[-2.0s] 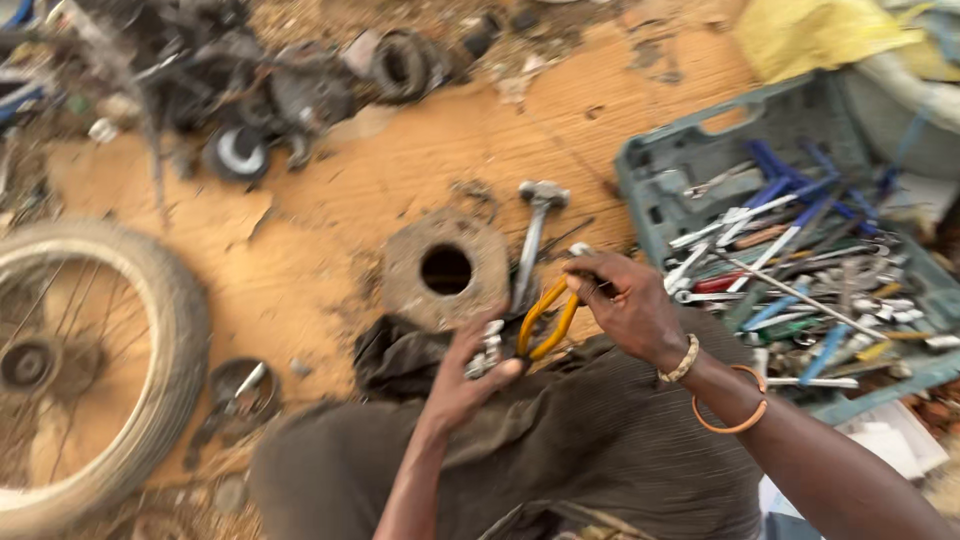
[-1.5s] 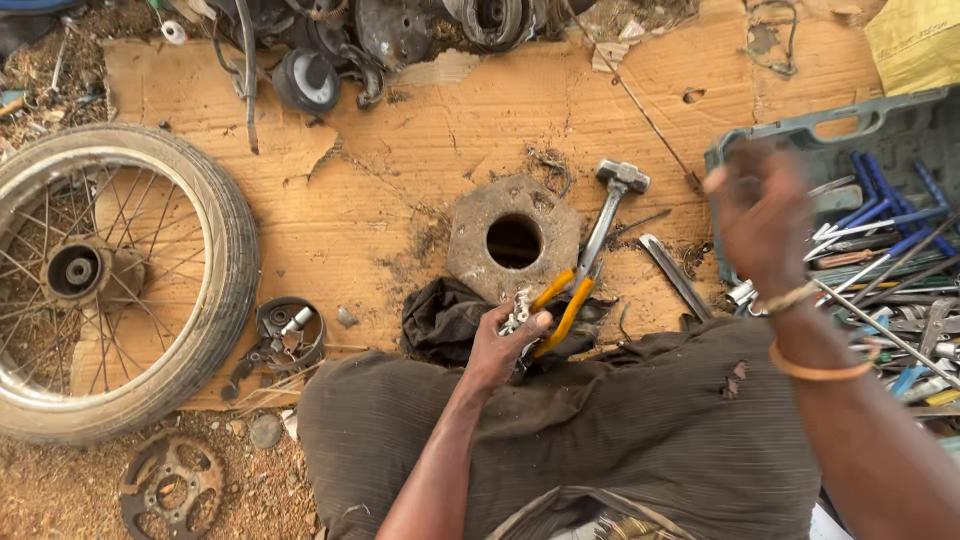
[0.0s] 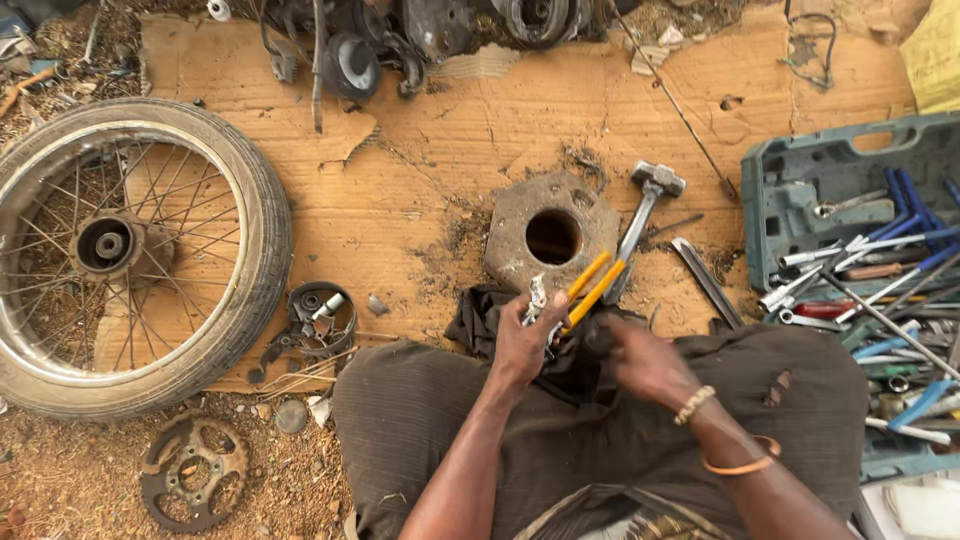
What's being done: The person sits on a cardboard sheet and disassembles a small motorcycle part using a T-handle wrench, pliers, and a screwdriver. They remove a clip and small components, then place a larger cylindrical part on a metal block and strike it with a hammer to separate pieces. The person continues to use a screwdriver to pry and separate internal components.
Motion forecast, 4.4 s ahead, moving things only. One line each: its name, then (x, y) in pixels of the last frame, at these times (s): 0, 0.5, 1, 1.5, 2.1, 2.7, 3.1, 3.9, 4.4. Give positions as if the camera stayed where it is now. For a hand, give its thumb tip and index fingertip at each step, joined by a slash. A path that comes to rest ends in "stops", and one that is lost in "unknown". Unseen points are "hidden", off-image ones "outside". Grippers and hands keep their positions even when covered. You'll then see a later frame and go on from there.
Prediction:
yellow-handled pliers: (582, 299) (641, 416) (732, 365) (619, 389) (620, 399) (607, 386) (631, 382) (579, 413) (579, 413)
small silver and black motorcycle part: (537, 305) (597, 357) (568, 311) (564, 325) (572, 325) (570, 310) (592, 307) (589, 323) (592, 324)
left hand: (564, 297)/(564, 319) (632, 390)/(601, 349) (594, 347)/(568, 292) (530, 320)/(575, 300) (550, 323)/(582, 297) (564, 322)/(557, 272) (592, 340)/(572, 274) (600, 368)/(582, 292) (593, 360)/(596, 293)
right hand: (603, 348)/(602, 301) (596, 415)/(590, 401) (688, 386)/(670, 346) (621, 411)/(610, 376) (613, 406)/(596, 410) (606, 393)/(580, 406) (631, 386)/(603, 389) (616, 332)/(610, 307) (609, 338)/(606, 320)

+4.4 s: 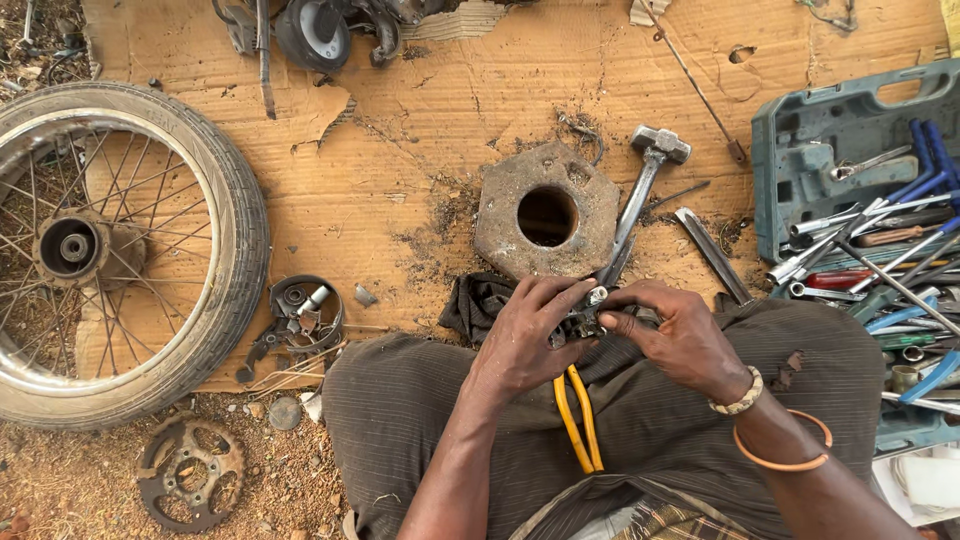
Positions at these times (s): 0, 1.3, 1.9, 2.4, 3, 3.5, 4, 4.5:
yellow-handled pliers: (574, 408) (614, 374) (598, 387) (606, 415) (622, 425) (617, 411) (641, 421) (630, 414)
small silver and black motorcycle part: (588, 310) (519, 273) (538, 286) (551, 295) (546, 296) (522, 287) (515, 317) hidden
small bent metal clip: hidden hidden hidden hidden hidden (540, 342) (562, 330) (559, 324)
left hand: (589, 349)/(591, 278) (502, 258)/(522, 227) (529, 263)/(543, 246) (544, 285)/(557, 259) (532, 282)/(542, 258) (494, 264)/(503, 245) (518, 275)/(531, 276) (557, 308)/(556, 313)
right hand: (606, 325)/(603, 305) (622, 387)/(601, 348) (603, 399)/(580, 376) (620, 401)/(570, 403) (640, 426)/(594, 424) (654, 438)/(625, 414) (654, 443)/(620, 425) (638, 419)/(606, 416)

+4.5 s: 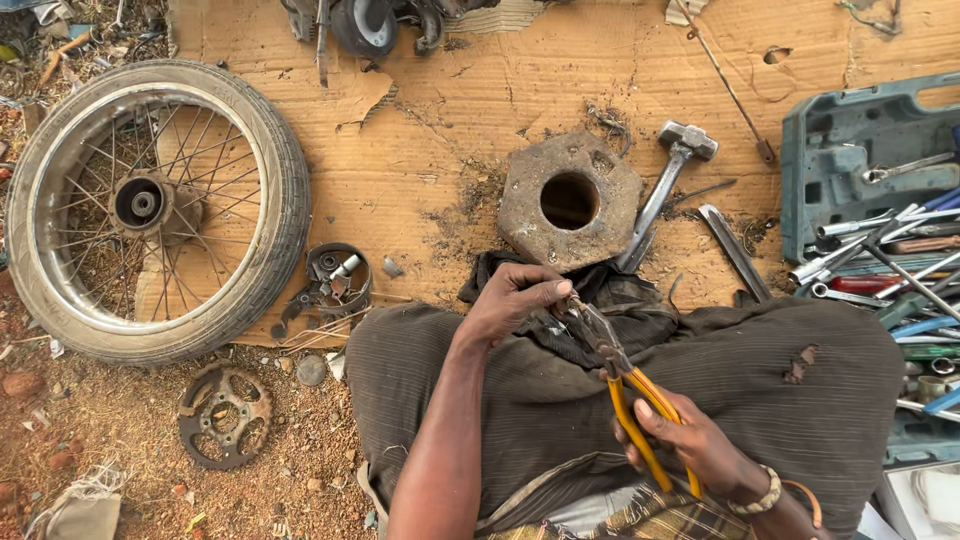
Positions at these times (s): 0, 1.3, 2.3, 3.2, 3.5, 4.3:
yellow-handled pliers: (633, 395) (640, 369) (609, 377) stops
small silver and black motorcycle part: hidden hidden (529, 279) (628, 289) (592, 282) (591, 291)
small bent metal clip: (570, 303) (342, 225) stops
left hand: (569, 288)/(569, 295) (556, 328)/(552, 324) (521, 275)/(520, 235) (601, 290)/(608, 283) (531, 254)/(535, 247) (527, 272)/(511, 285)
right hand: (641, 401)/(612, 401) (643, 355)/(611, 346) (642, 409)/(639, 382) (650, 310)/(626, 312) (637, 308)/(633, 295) (578, 304)/(598, 281)

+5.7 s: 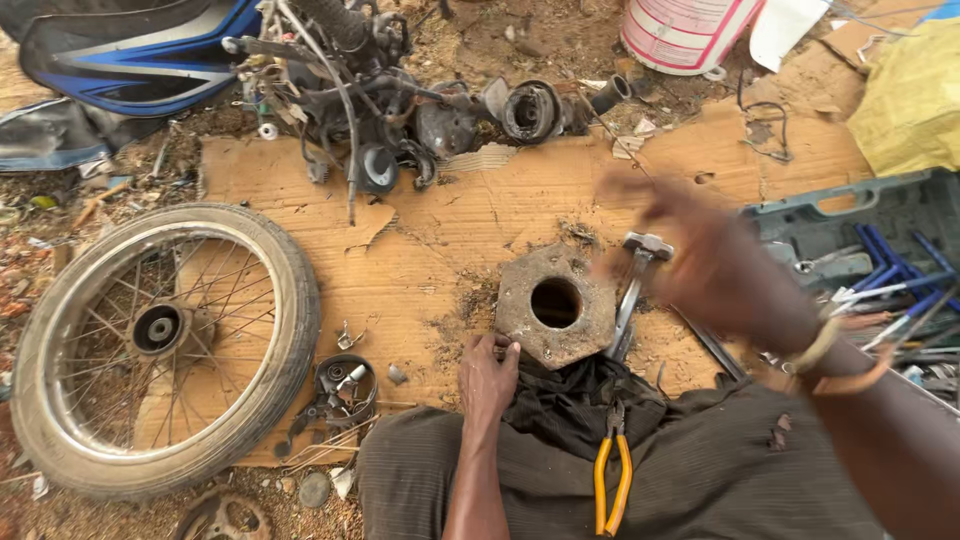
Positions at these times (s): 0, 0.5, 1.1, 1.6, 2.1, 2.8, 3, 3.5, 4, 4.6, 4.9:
long thin rusty rod: (607, 129) (607, 129) (607, 129) (607, 129) (607, 129) (607, 129) (704, 146) (637, 130) (556, 111) (505, 176) (492, 209)
round brake drum assembly: (531, 111) (531, 111) (531, 111) (531, 111) (531, 111) (531, 111) (531, 111) (532, 157) (533, 218) (552, 322) (526, 344)
left hand: (515, 349)/(506, 347) (502, 346)/(486, 342) (487, 356)/(471, 354) (499, 397)/(485, 395) (498, 387)/(486, 381) (653, 212)/(673, 193) (642, 226)/(636, 224) (583, 35)/(609, 14) (542, 1)/(533, 31) (479, 140)/(478, 143) (491, 232)/(473, 220)
right hand: (609, 276)/(620, 199) outside outside outside/(648, 537) (643, 314)/(645, 318) (619, 324)/(615, 324) (613, 329)/(610, 333) (611, 328)/(610, 329) (612, 327)/(611, 327) (617, 325)/(617, 327) (618, 328)/(619, 331)

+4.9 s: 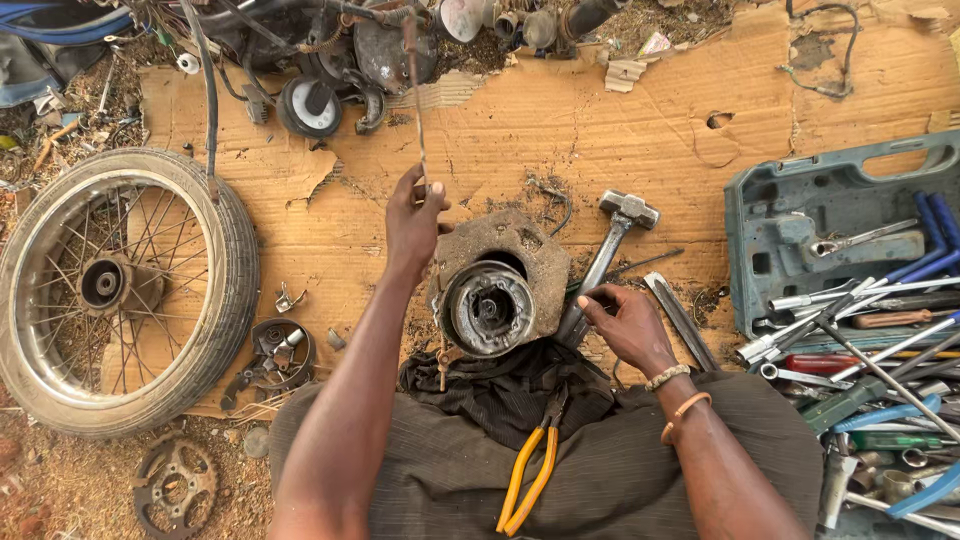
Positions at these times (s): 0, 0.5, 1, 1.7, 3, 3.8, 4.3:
long thin rusty rod: (422, 165) (357, 151) (378, 106) (386, 76) stops
round brake drum assembly: (487, 307) (507, 301) (479, 203) (467, 185) stops
carburetor with black intake tube: (562, 24) (562, 24) (562, 24) (562, 24) (475, 289) (490, 308) (484, 338)
left hand: (436, 187)/(421, 170) (368, 155)/(380, 151) outside (622, 38)/outside (425, 303)/(418, 303) (470, 338)/(448, 294) (459, 357)/(442, 299)
right hand: (579, 304)/(584, 305) (580, 304)/(586, 305) (580, 309)/(586, 308) (553, 312)/(561, 314) (596, 301)/(601, 298) (590, 307)/(605, 297) (526, 352)/(538, 317)

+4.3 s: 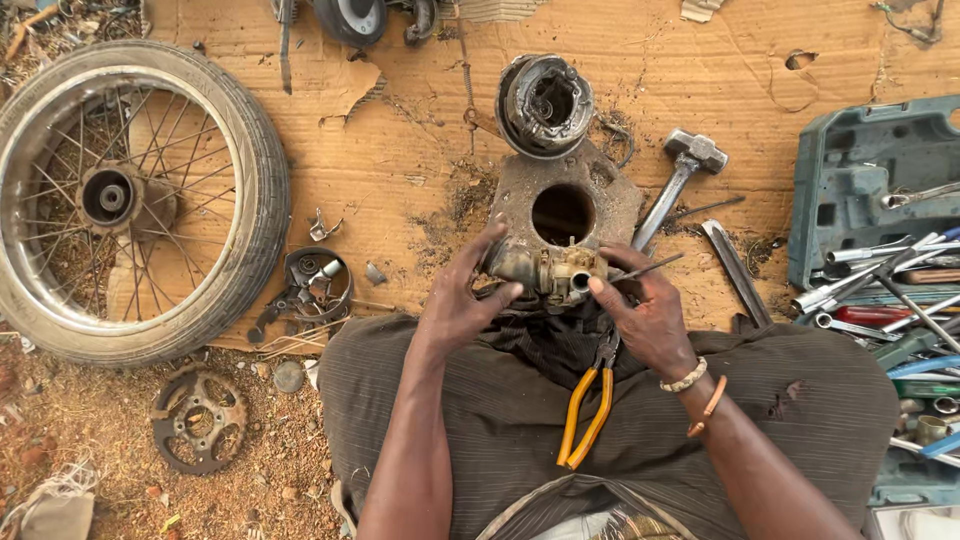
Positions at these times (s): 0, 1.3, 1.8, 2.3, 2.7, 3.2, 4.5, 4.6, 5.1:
carburetor with black intake tube: (546, 273) (521, 226) (515, 229) (517, 229) (516, 231) (518, 232) (518, 236) (517, 235) (525, 228)
long silver steel shaft tool: (921, 316) (921, 316) (921, 316) outside (953, 178) stops
slim black-handled tool: hidden hidden hidden (868, 217) (873, 238) stops
left hand: (518, 291)/(505, 230) (517, 266)/(471, 216) (512, 265)/(469, 217) (512, 267)/(468, 219) (514, 268)/(470, 219) (517, 268)/(473, 218) (519, 269)/(473, 222) (518, 268)/(474, 220) (526, 262)/(479, 216)
right hand: (591, 288)/(600, 254) (844, 314)/(829, 296) (852, 313)/(869, 289) (937, 265)/(948, 235) (839, 331)/(824, 306) (852, 355)/(828, 328) (849, 268)/(858, 272) (841, 307)/(847, 305) (846, 333)/(835, 306)

